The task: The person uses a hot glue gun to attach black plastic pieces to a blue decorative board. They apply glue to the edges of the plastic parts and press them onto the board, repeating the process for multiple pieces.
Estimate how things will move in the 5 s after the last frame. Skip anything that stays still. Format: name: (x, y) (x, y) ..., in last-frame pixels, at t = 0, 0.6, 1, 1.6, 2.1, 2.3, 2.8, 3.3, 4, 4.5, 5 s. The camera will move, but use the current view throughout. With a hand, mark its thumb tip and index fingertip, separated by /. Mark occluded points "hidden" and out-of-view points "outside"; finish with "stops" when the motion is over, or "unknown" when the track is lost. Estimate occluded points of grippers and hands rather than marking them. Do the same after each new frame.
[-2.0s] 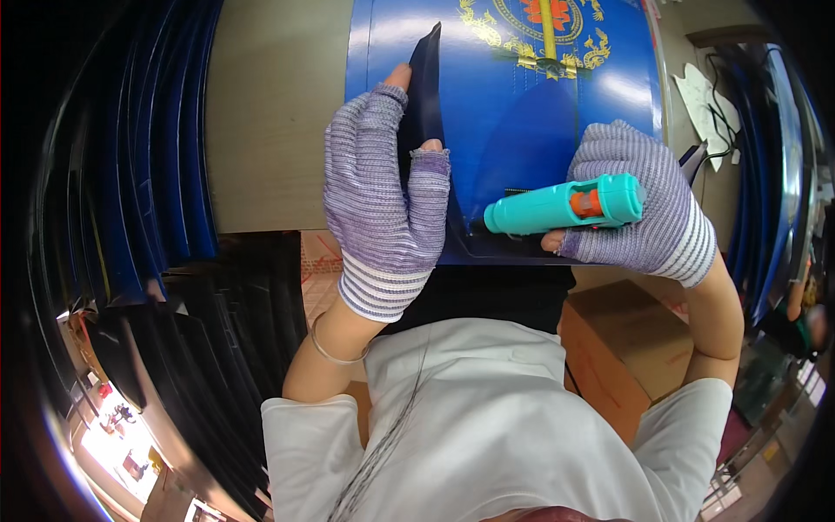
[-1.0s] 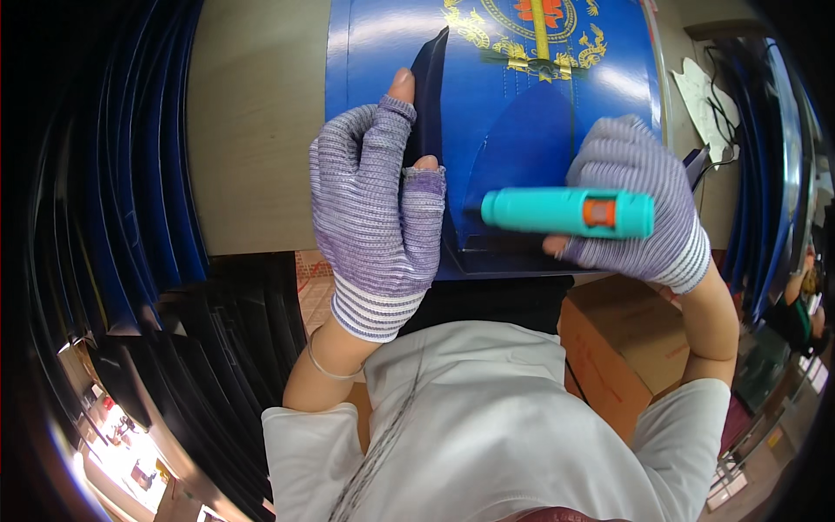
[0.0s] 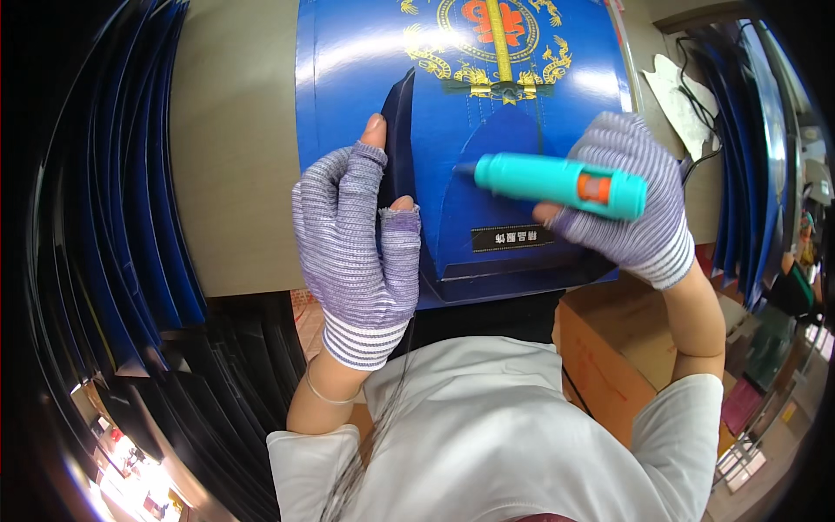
teal hot glue gun: (565, 183) (596, 143) (575, 168) (575, 180) (615, 125) (615, 123) (620, 131) (614, 130) (640, 183) (647, 193) (625, 149)
left hand: (405, 196)/(382, 122) (400, 199)/(382, 123) (395, 191)/(373, 132) (396, 196)/(381, 127) (431, 187)/(436, 129) (448, 183)/(462, 126) (447, 176)/(455, 133) (453, 166)/(458, 133) (451, 170)/(458, 133) (449, 164)/(458, 130) (448, 162)/(458, 123)
right hand: (537, 215)/(570, 178) (563, 172)/(593, 148) (540, 201)/(581, 165) (551, 200)/(578, 168) (582, 150)/(604, 131) (585, 145)/(602, 130) (590, 153)/(608, 136) (584, 157)/(609, 132) (611, 206)/(643, 180) (615, 215)/(650, 199) (599, 182)/(634, 154)

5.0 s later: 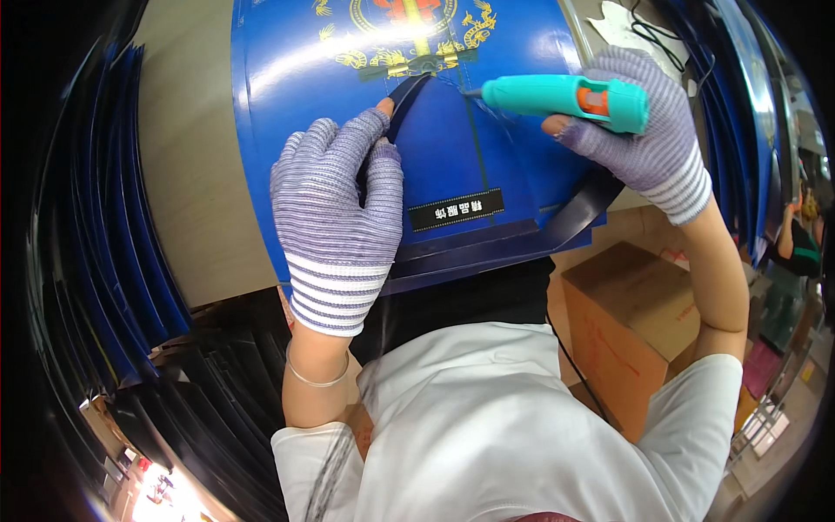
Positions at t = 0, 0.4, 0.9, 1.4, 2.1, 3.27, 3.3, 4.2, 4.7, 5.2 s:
teal hot glue gun: (569, 98) (611, 152) (621, 170) (622, 178) (616, 181) (684, 84) stops
right hand: (548, 139)/(586, 105) (583, 189)/(622, 152) (598, 211)/(631, 164) (613, 226)/(629, 146) (613, 237)/(623, 148) (653, 221)/(651, 184) (624, 238)/(605, 203) (531, 167)/(513, 111) (500, 116)/(478, 81) (486, 115)/(464, 83)

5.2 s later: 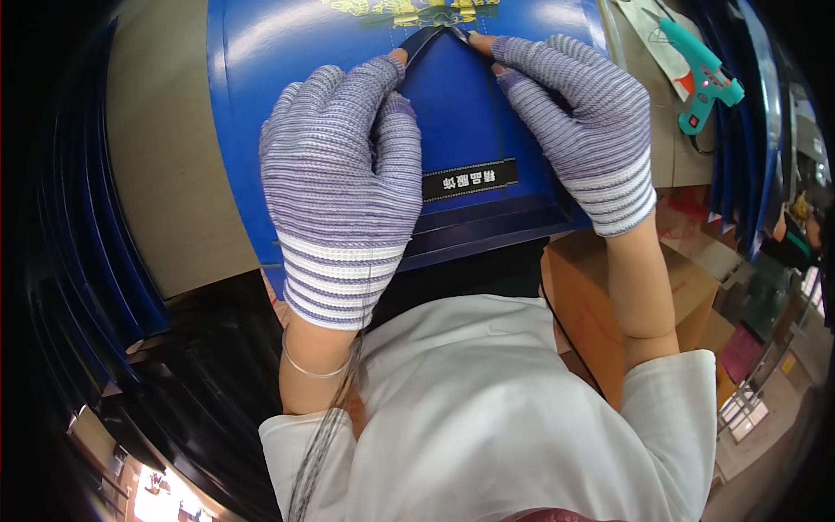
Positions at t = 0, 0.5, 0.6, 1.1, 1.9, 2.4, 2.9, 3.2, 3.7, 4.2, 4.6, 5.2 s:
teal hot glue gun: (706, 73) (706, 73) (706, 73) (706, 73) (706, 73) (706, 73) (695, 52) (690, 46) (588, 154) (556, 136) (651, 88) (592, 30)
blue board with gold and red emblem: (420, 29) (420, 29) (420, 29) (427, 40) stops
dark curved collar strip: (476, 226) (479, 231) (487, 227) (490, 256) (493, 247) (494, 262) (473, 281) (479, 268) (474, 266) (475, 266) (474, 265) (488, 261)
left hand: (391, 101)/(398, 59) (391, 97)/(399, 60) (393, 101)/(404, 61) (408, 130)/(410, 81) (427, 132)/(441, 82) (419, 103)/(419, 73) (363, 161)/(363, 117) (394, 149)/(394, 113) (400, 148)/(415, 100) (410, 152)/(425, 101) (411, 157)/(424, 104) (415, 189)/(426, 120)
right hand: (505, 75)/(483, 38) (566, 97)/(560, 58) (573, 149)/(574, 104) (506, 120)/(504, 74) (501, 120)/(485, 75) (726, 143)/(725, 131) (693, 83)/(727, 69) (670, 70)/(679, 59) (561, 176)/(601, 136) (556, 157)/(599, 141) (626, 125)/(628, 95) (586, 60)/(585, 54)

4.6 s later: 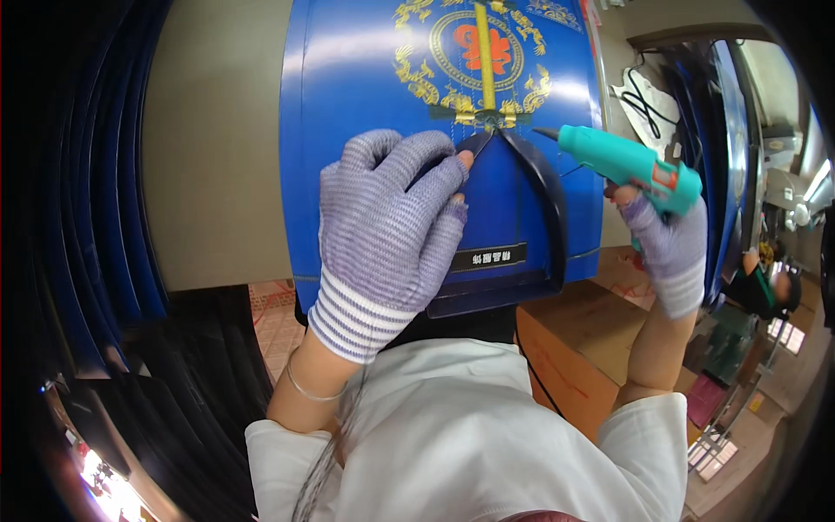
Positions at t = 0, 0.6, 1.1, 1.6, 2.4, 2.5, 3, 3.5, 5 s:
teal hot glue gun: (631, 167) (594, 115) (598, 120) (668, 121) (669, 128) stops
blue board with gold and red emblem: (463, 107) (463, 107) (463, 107) (463, 107) (463, 107) (463, 107) (463, 107) (463, 107) (749, 168)
dark curved collar strip: (489, 294) (495, 294) (495, 294) (498, 294) (510, 288) (510, 289) (511, 290) (506, 296) (731, 79)
left hand: (442, 202)/(460, 160) (439, 229)/(460, 174) (438, 227)/(458, 176) (427, 211)/(449, 168) (447, 206)/(475, 166) (446, 209)/(480, 167) (445, 218)/(484, 162) (374, 198)/(367, 151) (207, 194)/(211, 135)
right hand: (609, 192)/(611, 169) (585, 140)/(582, 134) (588, 151)/(588, 140) (655, 127)/(653, 124) (531, 191)/(531, 159) (530, 194)/(525, 164) (526, 194)/(515, 163) (612, 175)/(620, 163) (759, 259)/(762, 245)

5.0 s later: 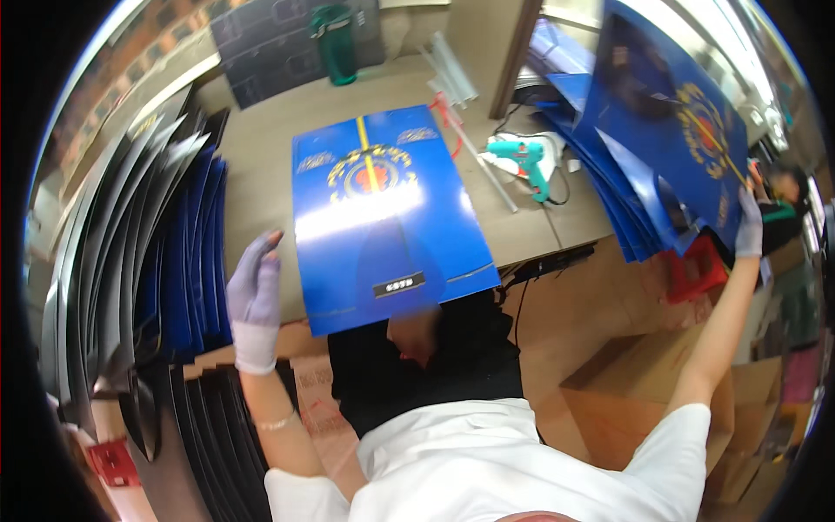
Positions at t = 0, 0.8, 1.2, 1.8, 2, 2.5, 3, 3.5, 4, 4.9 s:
blue board with gold and red emblem: (678, 124) (655, 126) (655, 126) (655, 126) (655, 126) (655, 126) hidden hidden hidden hidden
dark curved collar strip: hidden hidden hidden hidden (386, 229) (380, 259) (396, 261) (399, 279) (392, 281) (439, 290)
left hand: (273, 256)/(274, 238) (374, 302)/(381, 270) (379, 306)/(384, 270) (401, 299)/(356, 214) (433, 234)/(386, 143) (364, 253)/(368, 238) (371, 257)/(371, 245) (389, 313)/(373, 279) (384, 309)/(369, 289) (420, 316)/(408, 289)

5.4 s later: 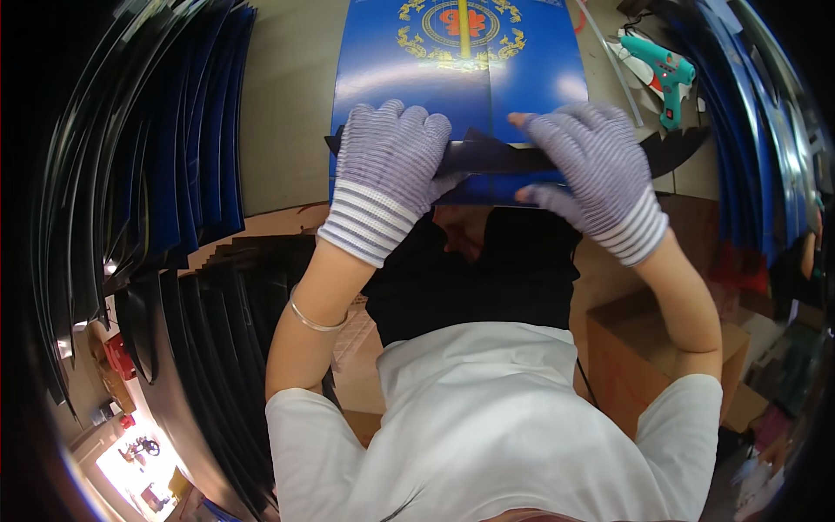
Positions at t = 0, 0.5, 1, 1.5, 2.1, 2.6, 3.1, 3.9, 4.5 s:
dark curved collar strip: (522, 157) (520, 153) (516, 150) (510, 150) (509, 165) (512, 174) (516, 170) (519, 162) (528, 166)
left hand: (445, 173)/(429, 140) (449, 182)/(448, 133) (417, 181)/(403, 142) (383, 180)/(373, 150) (358, 131)/(365, 80) (561, 184)/(574, 144) (561, 179)/(578, 148) (572, 174)/(580, 142) (559, 182)/(574, 146)
right hand: (529, 178)/(521, 124) (480, 174)/(463, 132) (484, 164)/(471, 129) (457, 174)/(439, 137) (605, 195)/(614, 124) (587, 194)/(599, 144) (585, 183)/(594, 143) (624, 178)/(634, 137) (668, 195)/(673, 173)

